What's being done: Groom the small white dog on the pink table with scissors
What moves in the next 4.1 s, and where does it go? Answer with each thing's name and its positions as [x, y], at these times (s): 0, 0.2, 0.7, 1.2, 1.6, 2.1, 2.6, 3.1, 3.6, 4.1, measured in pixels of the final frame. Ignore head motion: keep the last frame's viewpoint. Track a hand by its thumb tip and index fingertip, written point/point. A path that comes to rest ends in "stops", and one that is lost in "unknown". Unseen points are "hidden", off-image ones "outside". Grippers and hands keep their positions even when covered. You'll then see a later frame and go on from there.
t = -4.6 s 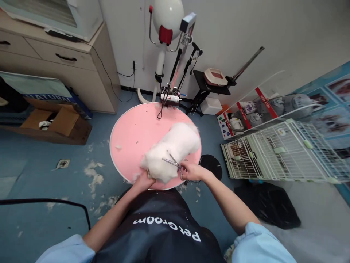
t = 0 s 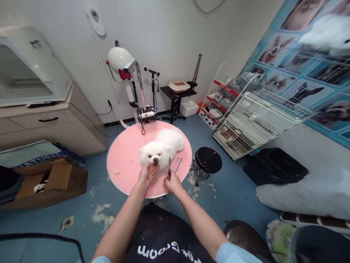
metal grooming scissors: [170, 169] [167, 166] [167, 168] [169, 169] [171, 168] [170, 168] [169, 165] [168, 169] [162, 173] [156, 171]
right hand: [164, 179]/[166, 173] [163, 178]/[165, 172] [160, 179]/[161, 173] [166, 180]/[167, 175] [170, 179]/[170, 174] [167, 179]/[168, 175] [168, 177]/[167, 171] [163, 181]/[165, 176] [153, 178]/[157, 171] [146, 176]/[151, 168]

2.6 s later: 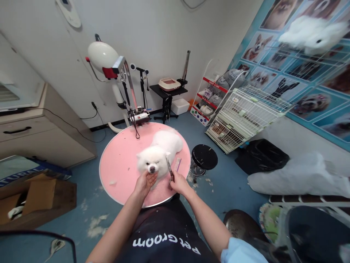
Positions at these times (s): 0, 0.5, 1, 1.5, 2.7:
metal grooming scissors: [170, 169] [170, 174] [164, 179] [157, 178] [167, 177]
right hand: [171, 183]/[169, 176] [166, 188]/[168, 182] [155, 185]/[158, 177] [147, 184]/[151, 175] [160, 183]/[161, 176]

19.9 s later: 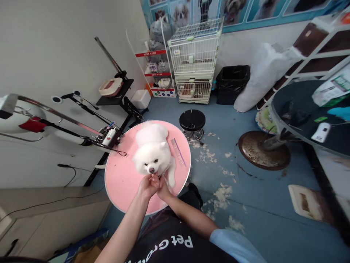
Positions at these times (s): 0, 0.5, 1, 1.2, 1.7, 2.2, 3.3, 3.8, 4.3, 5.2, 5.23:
metal grooming scissors: hidden [164, 179] [174, 171] [180, 162] [164, 144] [173, 138] [165, 148] [160, 157] [167, 162] [178, 170] [178, 171]
left hand: [155, 174]/[154, 170] [148, 171]/[148, 169] unknown
right hand: [151, 175]/[152, 176] [159, 184]/[162, 176] [170, 181]/[172, 174] [175, 170]/[178, 167] [163, 147]/[164, 147] [169, 142]/[170, 145] [165, 155]/[166, 158] [164, 161]/[168, 163] unknown

